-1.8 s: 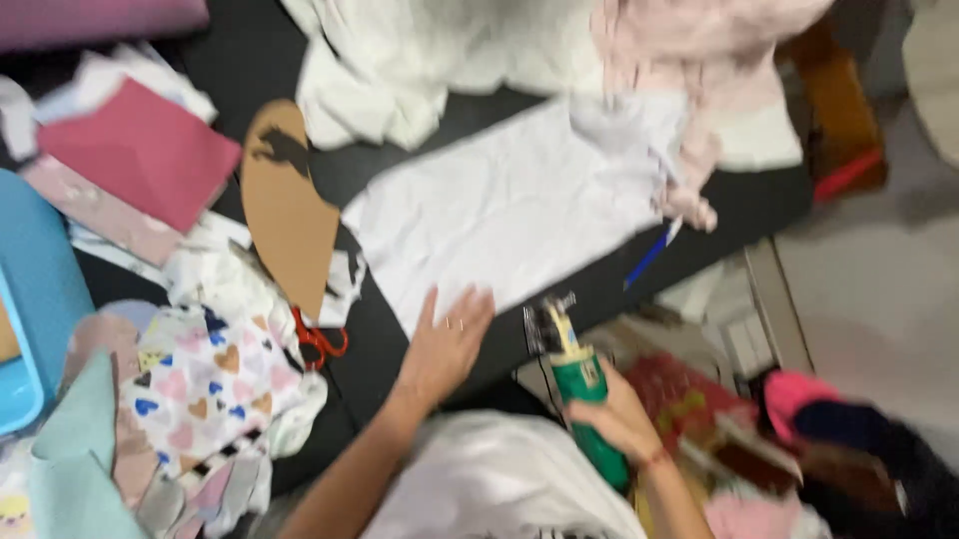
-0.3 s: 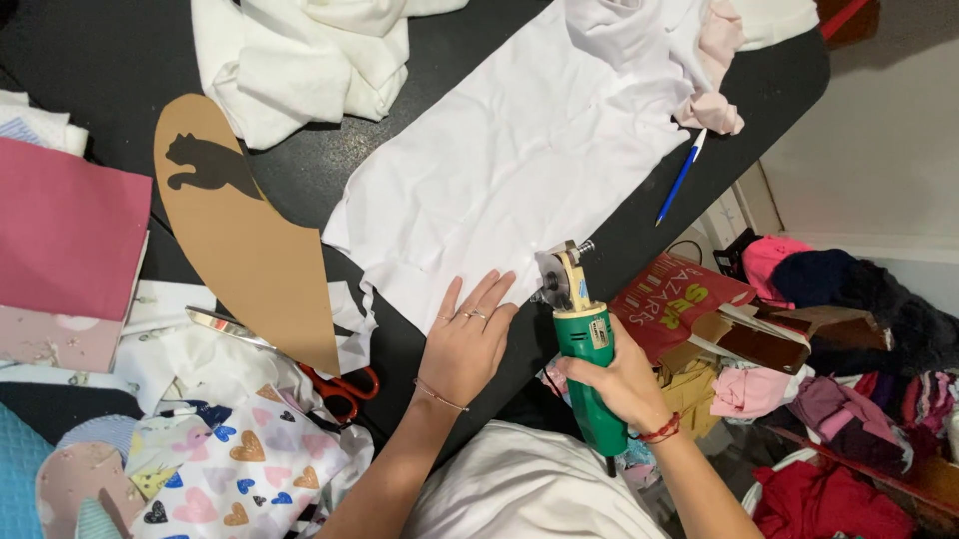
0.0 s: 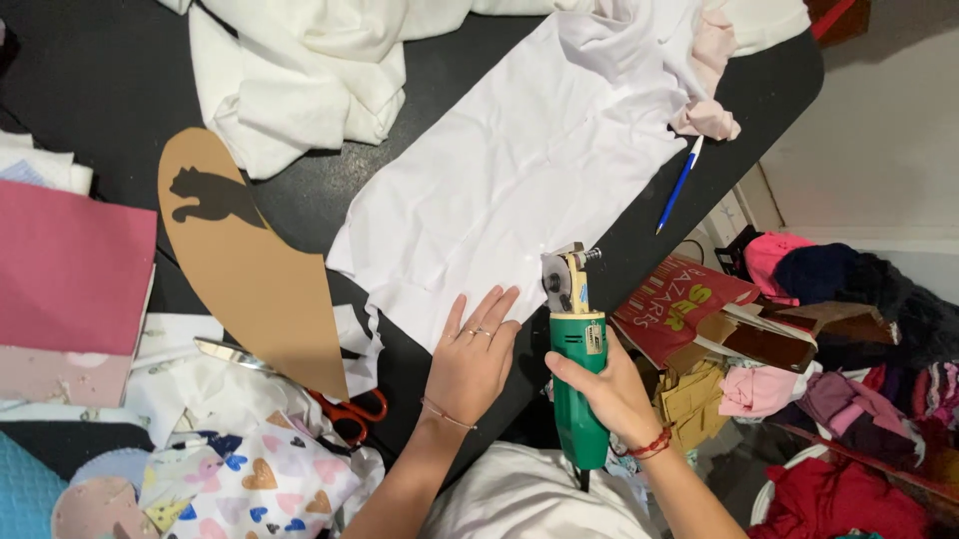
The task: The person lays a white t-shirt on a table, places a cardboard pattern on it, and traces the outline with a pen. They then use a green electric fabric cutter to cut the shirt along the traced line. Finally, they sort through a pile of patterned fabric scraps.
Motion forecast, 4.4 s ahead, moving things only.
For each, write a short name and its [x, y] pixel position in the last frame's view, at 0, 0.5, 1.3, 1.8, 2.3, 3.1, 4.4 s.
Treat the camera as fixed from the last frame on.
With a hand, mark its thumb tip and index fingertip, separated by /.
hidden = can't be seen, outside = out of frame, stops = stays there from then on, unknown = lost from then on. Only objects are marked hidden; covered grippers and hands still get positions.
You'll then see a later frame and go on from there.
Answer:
green electric fabric cutter: [577, 353] [566, 326] [578, 275] [608, 254] [641, 233] [666, 176] [577, 123]
left hand: [510, 334]/[515, 329] [506, 332]/[515, 326] [506, 329]/[513, 325] [508, 331]/[515, 323] [521, 330]/[526, 326] [559, 310]/[565, 277] [540, 317]/[540, 293]
right hand: [548, 356]/[565, 337] [545, 317]/[556, 310] [563, 259]/[570, 269] [582, 246]/[591, 251] [623, 242]/[624, 216] [655, 216]/[657, 177] [606, 158]/[551, 121]

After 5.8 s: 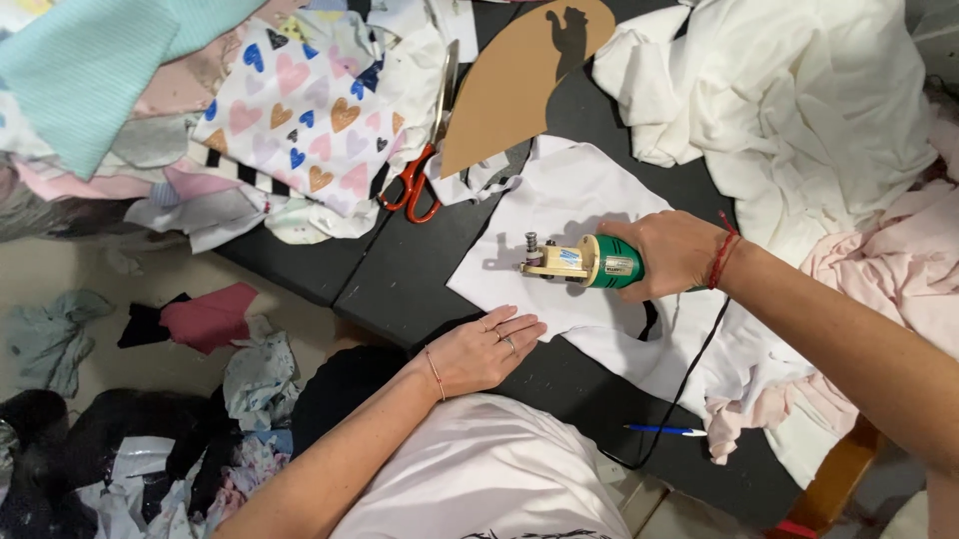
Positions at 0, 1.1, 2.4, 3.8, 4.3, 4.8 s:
green electric fabric cutter: [608, 262] [505, 276] [541, 440] [556, 416] [555, 399] [562, 376]
curved white fabric piece: hidden [485, 308] [386, 303] stops
left hand: [521, 354]/[540, 340] [498, 363]/[509, 347] [469, 351]/[488, 346] [460, 346]/[486, 348] [463, 352]/[491, 345] [467, 355]/[491, 346]
right hand: [625, 298]/[601, 244] [508, 321]/[501, 256] [514, 451]/[538, 418] [529, 432]/[548, 401] [524, 423]/[551, 391] [531, 408]/[557, 363]

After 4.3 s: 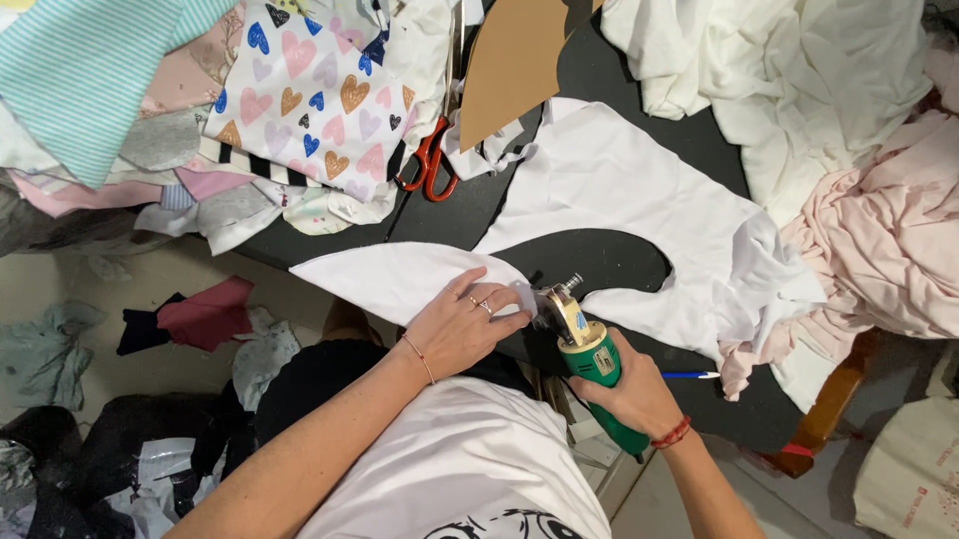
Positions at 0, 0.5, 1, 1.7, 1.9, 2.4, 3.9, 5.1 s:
green electric fabric cutter: [593, 359] [599, 337] [597, 317] [581, 291] [577, 285] [555, 272] [702, 330] [702, 330]
curved white fabric piece: [412, 280] [414, 280] [412, 281] [411, 281] [411, 281] [416, 281] [435, 291] [559, 293]
left hand: [499, 324]/[526, 314] [502, 326]/[525, 315] [500, 328]/[526, 314] [500, 330]/[523, 316] [500, 331]/[524, 317] [501, 329]/[525, 315] [382, 266]/[366, 251] [568, 348]/[562, 339]
right hand: [567, 386]/[587, 352] [573, 370]/[591, 325] [582, 352]/[593, 304] [573, 326]/[576, 275] [569, 323]/[573, 269] [554, 311]/[551, 252] [504, 297]/[518, 278] [631, 270]/[637, 277]

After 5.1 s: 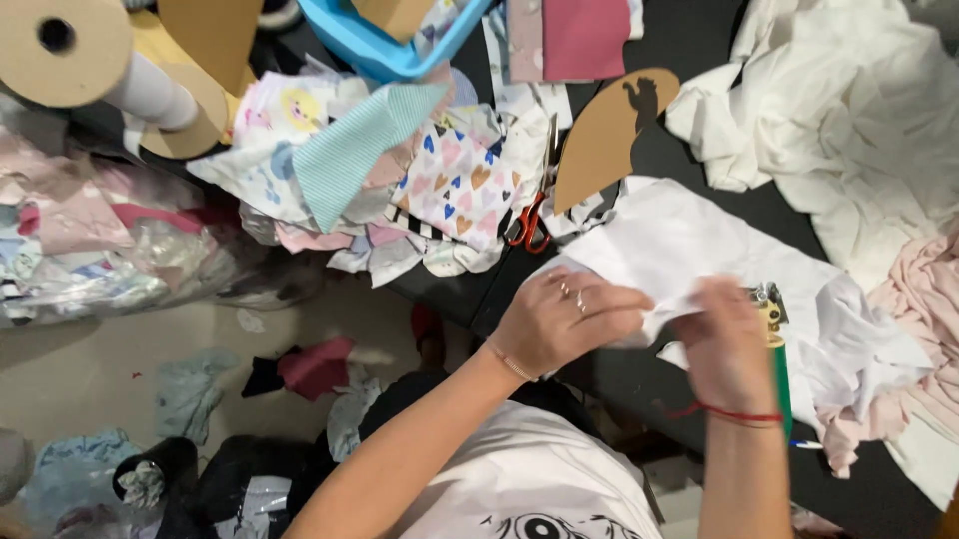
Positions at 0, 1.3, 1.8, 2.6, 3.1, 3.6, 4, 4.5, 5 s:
curved white fabric piece: [637, 299] [618, 318] [680, 274] [647, 244] [629, 242] [624, 303] [582, 299] stops
mint striped fabric piece: [357, 150] [357, 150] [357, 150] [357, 150] [357, 150] [357, 150] [386, 120] [496, 204] [576, 290]
left hand: [645, 317]/[640, 313] [600, 297]/[584, 251] [656, 286]/[661, 248] [662, 256]/[669, 244] [645, 278]/[649, 258] [560, 321]/[556, 297] [391, 183]/[370, 142] [484, 220]/[474, 186] [517, 260]/[542, 245]
right hand: [698, 293]/[703, 299] [667, 329]/[662, 329] [672, 291]/[690, 280] [667, 266]/[682, 271] [663, 261]/[685, 222] [732, 288]/[743, 290] [675, 307]/[700, 291] [627, 301]/[597, 288] [651, 317]/[647, 309]

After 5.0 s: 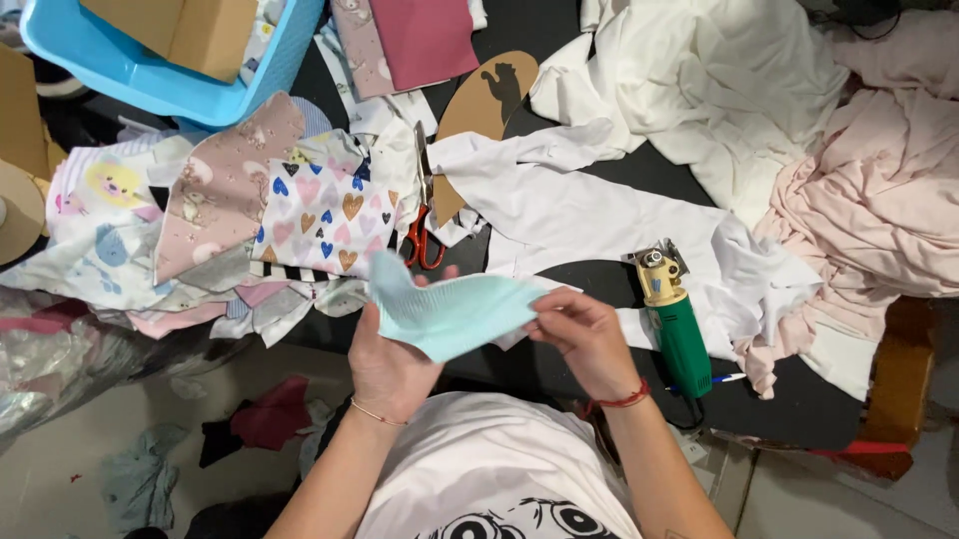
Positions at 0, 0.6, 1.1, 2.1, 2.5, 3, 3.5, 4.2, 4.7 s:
curved white fabric piece: [542, 299] [483, 284] [491, 279] [223, 335] outside hidden hidden hidden hidden
mint striped fabric piece: [453, 311] [486, 316] [500, 308] [302, 350] outside outside stops
stack of pastel printed fabric scraps: [102, 228] [102, 228] [102, 228] [102, 228] [102, 228] [102, 228] [94, 221] [120, 216] [122, 196]
left hand: [383, 298]/[413, 272] [418, 345]/[405, 321] [442, 329]/[419, 291] [248, 377]/[237, 363] outside [5, 286]/outside [105, 265]/[41, 224] [50, 270]/[23, 239] [160, 284]/[115, 207]
right hand: [542, 313]/[537, 305] [555, 300]/[575, 279] [541, 310]/[564, 287] [256, 402]/[248, 325] outside outside [190, 242]/[217, 199] [194, 218]/[223, 208] [108, 173]/[216, 181]

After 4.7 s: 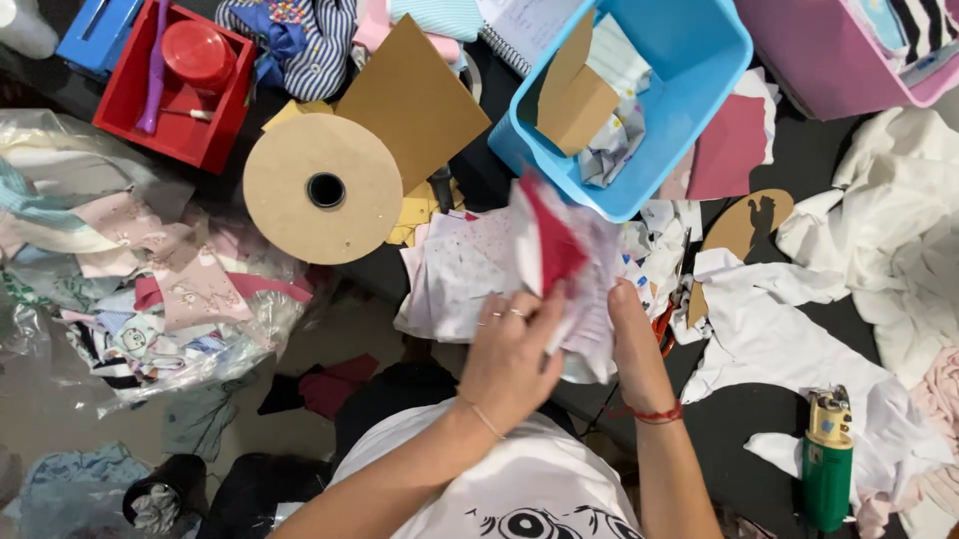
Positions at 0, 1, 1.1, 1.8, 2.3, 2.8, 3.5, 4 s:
heart-print fabric piece: [637, 277] [637, 277] [637, 277] [637, 277] [624, 291] [624, 269] [593, 280] [544, 269]
stack of pastel printed fabric scraps: [547, 269] [534, 286] [529, 282] [508, 263] stops
left hand: [552, 351]/[561, 287] [440, 298]/[432, 278] [453, 298]/[442, 273] [462, 293]/[492, 287] [639, 323]/[643, 317] [648, 297]/[653, 282] [644, 325]/[610, 305] [582, 325]/[612, 303]
right hand: [602, 275]/[599, 268] [580, 289]/[588, 270] [578, 286]/[585, 267] [708, 312]/[683, 309] [686, 351]/[678, 342] [708, 358]/[698, 349] [672, 365]/[668, 365] [636, 345]/[635, 335]

